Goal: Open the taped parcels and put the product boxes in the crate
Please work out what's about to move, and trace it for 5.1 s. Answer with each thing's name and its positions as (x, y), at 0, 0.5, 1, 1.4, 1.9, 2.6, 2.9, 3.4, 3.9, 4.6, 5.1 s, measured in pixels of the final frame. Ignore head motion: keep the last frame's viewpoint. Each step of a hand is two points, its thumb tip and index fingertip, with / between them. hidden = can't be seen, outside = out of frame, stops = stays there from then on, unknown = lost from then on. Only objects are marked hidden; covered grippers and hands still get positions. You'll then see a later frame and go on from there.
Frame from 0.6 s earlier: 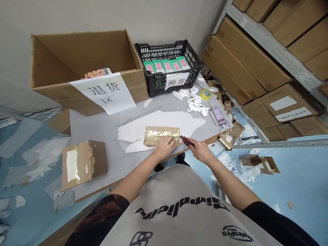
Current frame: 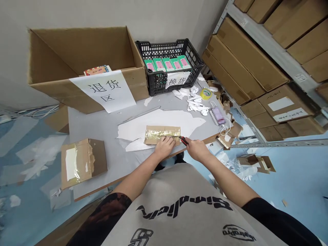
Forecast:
long taped cardboard parcel: (162, 135) (162, 135) (163, 134) (163, 135) (163, 136) (164, 135) (162, 135) (156, 132) (150, 130) (151, 132) (151, 133)
red and black utility knife: (184, 141) (185, 142) (191, 138) (190, 140) (188, 141) (187, 142) (182, 144) (181, 137) (177, 130) (172, 121) (165, 121)
left hand: (173, 144)/(175, 143) (173, 144)/(174, 143) (175, 137)/(177, 130) (174, 135)/(175, 132) (173, 135)/(174, 134) (173, 135)/(174, 134) (173, 133)/(174, 132) (157, 121)/(155, 114) (139, 128)/(131, 132) (160, 139)/(156, 130) (160, 140)/(157, 130)
right hand: (188, 144)/(186, 140) (190, 145)/(186, 143) (194, 143)/(190, 134) (191, 142)/(189, 136) (190, 143)/(187, 136) (189, 143)/(186, 137) (186, 147)/(183, 140) (183, 142)/(181, 133) unknown

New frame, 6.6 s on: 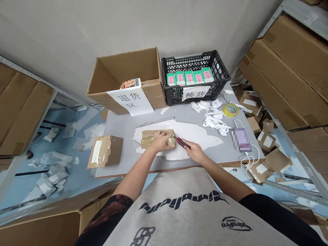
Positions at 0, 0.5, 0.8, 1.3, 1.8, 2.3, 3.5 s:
left hand: (172, 149)/(171, 137) (172, 149)/(172, 136) (172, 148)/(172, 137) (172, 146)/(171, 138) (170, 137)/(167, 141) stops

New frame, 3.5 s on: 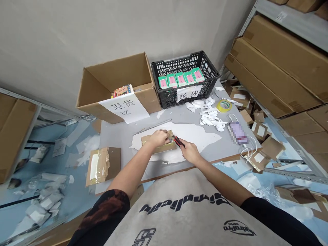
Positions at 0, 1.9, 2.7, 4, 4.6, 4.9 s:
long taped cardboard parcel: (158, 142) (159, 150) (154, 145) (168, 138) (167, 140) (167, 144)
red and black utility knife: (178, 142) (180, 149) (162, 141) (184, 132) (191, 131) (193, 141)
left hand: (168, 140)/(166, 140) (146, 156)/(149, 141) (140, 142)/(143, 141) (159, 145)/(155, 141) (174, 155)/(170, 148) (175, 167)/(173, 167)
right hand: (181, 145)/(178, 139) (185, 143)/(188, 145) (168, 141)/(172, 137) (185, 134)/(186, 134) (191, 129)/(191, 126) (172, 148)/(170, 141)

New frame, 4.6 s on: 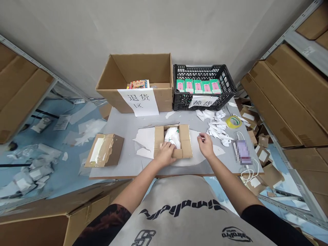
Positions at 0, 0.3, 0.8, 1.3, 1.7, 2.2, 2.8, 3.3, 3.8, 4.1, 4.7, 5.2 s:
long taped cardboard parcel: (173, 142) (172, 146) (172, 146) (177, 142) (178, 145) (179, 146) stops
red and black utility knife: (202, 139) (206, 150) stops
green and white product box: hidden (173, 153) (173, 153) (173, 153) (173, 153) (174, 148) (175, 143) (180, 144) (180, 144) (180, 145) (182, 146) (187, 138)
crumpled white packing paper: (172, 137) (172, 137) (172, 137) (172, 137) (172, 137) (179, 146) (180, 149) (178, 152) stops
left hand: (176, 159)/(175, 150) (176, 170)/(174, 170) (167, 135)/(172, 131) (170, 129)/(168, 129) (164, 139)/(163, 140) (171, 150)/(175, 142) (178, 157)/(177, 155) (176, 144)/(177, 141) (177, 146)/(179, 141) (178, 147)/(179, 143) (177, 150)/(180, 141) (178, 147)/(179, 134)
right hand: (199, 137)/(199, 134) (177, 151)/(176, 143) (176, 165)/(178, 157) (186, 155)/(185, 155) (193, 147)/(192, 148) (182, 150)/(183, 145) (182, 143)/(179, 138) (182, 151)/(177, 150) (184, 151)/(184, 141) (182, 150)/(184, 143) (183, 152)/(183, 141) (199, 146)/(208, 140)

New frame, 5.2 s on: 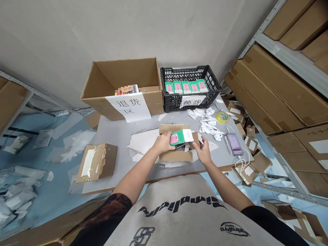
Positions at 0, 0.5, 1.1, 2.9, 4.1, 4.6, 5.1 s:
long taped cardboard parcel: (176, 146) (177, 134) (177, 127) stops
green and white product box: (181, 137) (156, 120) (160, 131) (171, 145) (165, 153) (167, 156) (171, 156)
left hand: (174, 147)/(173, 135) (161, 128)/(155, 120) (165, 136)/(159, 131) (176, 156)/(171, 138) (173, 162)/(167, 144) (172, 167)/(169, 148) (173, 166)/(171, 149)
right hand: (194, 144)/(201, 136) (190, 136)/(192, 138) (162, 149)/(168, 129) (176, 144)/(172, 135) (175, 149)/(162, 148) (173, 157)/(163, 151) (175, 151)/(168, 143)

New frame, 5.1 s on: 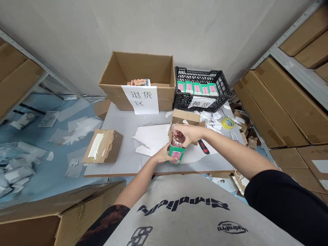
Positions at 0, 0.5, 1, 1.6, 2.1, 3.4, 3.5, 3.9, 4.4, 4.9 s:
green and white product box: (177, 150) (160, 135) (156, 137) (150, 139) (150, 139) (150, 139) (150, 139) (149, 140) (146, 139) (151, 140)
pink bottle with metal lid: (178, 138) (187, 122) (181, 136) (175, 136) (186, 131) (180, 145) (179, 147) (165, 140) (154, 135) (148, 142)
left hand: (177, 161)/(176, 145) (165, 146)/(159, 136) unknown
right hand: (182, 145)/(177, 137) (199, 100)/(190, 102) (184, 119)/(183, 115) (175, 127)/(180, 114) (185, 131)/(188, 122) (176, 150)/(189, 129) (175, 152)/(187, 132) (170, 140)/(182, 123) (157, 134)/(168, 119) (148, 147)/(153, 129)

